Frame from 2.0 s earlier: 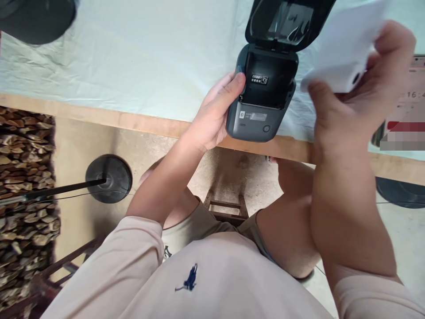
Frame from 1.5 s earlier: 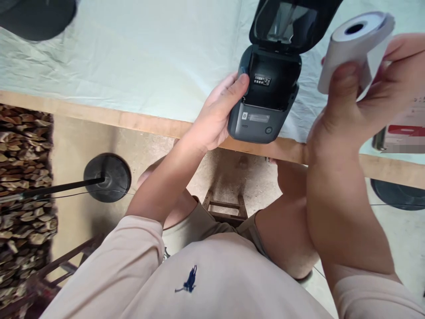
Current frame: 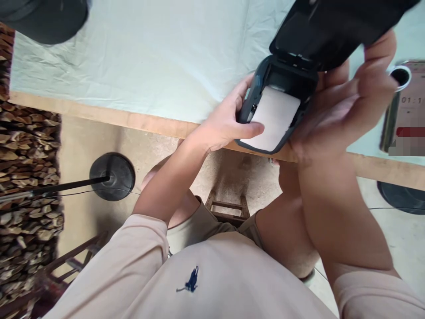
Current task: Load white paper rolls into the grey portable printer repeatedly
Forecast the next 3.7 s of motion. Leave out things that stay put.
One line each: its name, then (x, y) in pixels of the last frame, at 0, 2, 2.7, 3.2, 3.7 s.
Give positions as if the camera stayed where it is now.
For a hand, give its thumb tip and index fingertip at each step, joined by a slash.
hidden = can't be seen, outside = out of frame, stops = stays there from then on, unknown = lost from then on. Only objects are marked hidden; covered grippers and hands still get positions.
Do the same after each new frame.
white paper roll with narrow core: (274, 115) (259, 127) (276, 105) (304, 104) (334, 103)
left hand: (259, 122)/(273, 72) (241, 71)/(268, 79) (261, 90)/(281, 69) (264, 84)/(278, 89) (257, 77)/(277, 86)

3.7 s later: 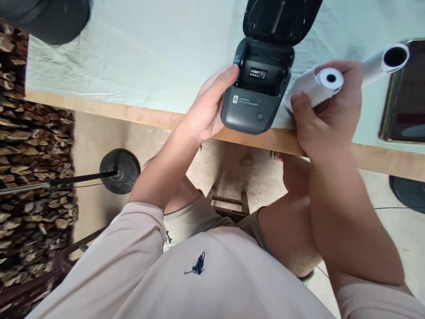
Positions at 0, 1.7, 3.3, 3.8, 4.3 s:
grey portable printer: (258, 85) (251, 92) (262, 105) stops
white paper roll with narrow core: (317, 87) (305, 98) hidden hidden hidden
left hand: (237, 62)/(256, 71) (232, 73)/(250, 67) (223, 83)/(260, 59) (213, 84)/(256, 66) (206, 91)/(259, 64)
right hand: (294, 96)/(313, 75) (263, 118)/(287, 86) (260, 273)/(268, 280) (270, 249)/(276, 248) (264, 256)/(272, 255)

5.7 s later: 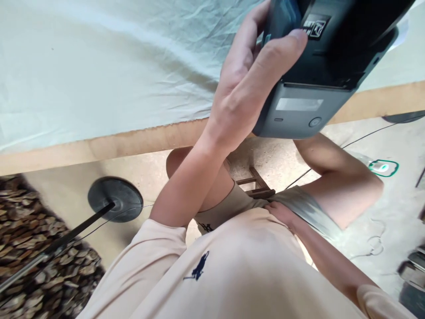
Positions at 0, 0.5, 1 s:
left hand: (283, 23)/outside (288, 40)/(302, 26) (291, 42)/(309, 16)

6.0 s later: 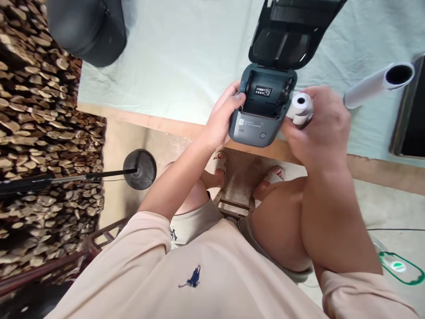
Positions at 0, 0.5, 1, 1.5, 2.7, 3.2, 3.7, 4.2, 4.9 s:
grey portable printer: (263, 103) (259, 103) (253, 100) (254, 100) (253, 99) (250, 97) (248, 97) (255, 98) (257, 98)
white paper roll with narrow core: (299, 108) (335, 46) (265, 43) (249, 79) (244, 121) (241, 115) (236, 116) (251, 88) outside
left hand: (240, 91)/(256, 78) (241, 90)/(248, 83) (235, 82)/(246, 77) (235, 83)/(238, 72) (237, 85)/(247, 70) (223, 74)/(247, 78) (225, 78)/(244, 84) (236, 77)/(254, 80) (237, 80)/(255, 75)
right hand: (288, 117)/(294, 105) (320, 76)/(347, 35) (275, 78)/(265, 36) (271, 78)/(258, 82) (261, 75)/(267, 52) (263, 73)/(274, 45) (256, 109)/(268, 31) (284, 61)/(286, 59) (372, 5)/outside

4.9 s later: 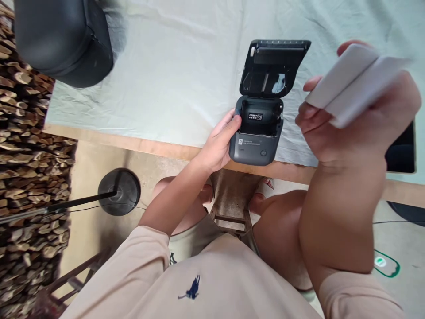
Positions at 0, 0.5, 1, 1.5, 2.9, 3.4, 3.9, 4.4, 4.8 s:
grey portable printer: (258, 128) (257, 128) (258, 129) (258, 129) (256, 127) (262, 130) (253, 133) (249, 124) (259, 128)
white paper roll with narrow core: (345, 80) (296, 104) (299, 111) stops
white paper roll with wide core: (352, 114) (352, 114) (350, 113) (391, 78) (254, 134) (260, 153) (244, 160) (245, 148) (260, 134)
left hand: (240, 113)/(254, 107) (241, 112)/(255, 112) (241, 112)/(256, 113) (242, 112)/(257, 110) (252, 123)/(252, 108) (260, 144)/(254, 106) (233, 115)/(254, 114) (224, 111)/(240, 116) (240, 112)/(258, 118)
right hand: (354, 75)/(337, 56) (285, 115)/(301, 90) (328, 117)/(370, 89) (424, 71)/outside (265, 132)/(261, 138) (322, 103)/(326, 60) (249, 139)/(269, 93) (252, 142)/(273, 82) (308, 90)/(319, 98)

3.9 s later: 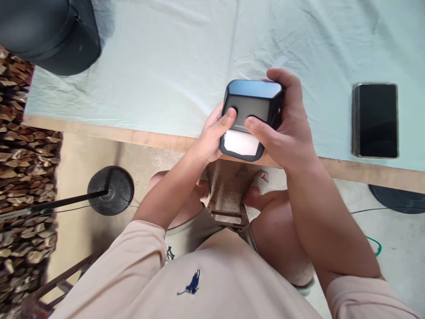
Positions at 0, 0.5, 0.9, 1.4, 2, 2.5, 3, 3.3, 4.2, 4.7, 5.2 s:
grey portable printer: (250, 119) (245, 111) (255, 115) (253, 118) (249, 112) (250, 113) (248, 113) (248, 113) (250, 117) (250, 116) (256, 118)
white paper roll with narrow core: (294, 92) (294, 92) (294, 92) (294, 92) (294, 92) (285, 88) (306, 75) (311, 82) (262, 99) (254, 112) (257, 124)
white paper roll with wide core: (241, 143) (242, 132) (258, 117) (288, 101) (334, 87) (343, 88) stops
left hand: (230, 100)/(250, 101) (219, 99)/(236, 104) (236, 98)/(254, 105) (239, 102)/(254, 102) (224, 94)/(248, 98) (227, 97)/(248, 99) (226, 96)/(248, 98) (225, 96)/(248, 99) (235, 103)/(248, 100) (231, 99)/(246, 104) (253, 135)/(247, 97)
right hand: (246, 123)/(264, 77) (249, 127)/(269, 65) (304, 67)/(313, 78) (292, 109)/(290, 74) (313, 98)/(348, 68) (271, 99)/(285, 79) (309, 73)/(305, 61) (318, 71)/(299, 63) (250, 115)/(270, 88) (256, 114)/(254, 117) (301, 80)/(311, 50)

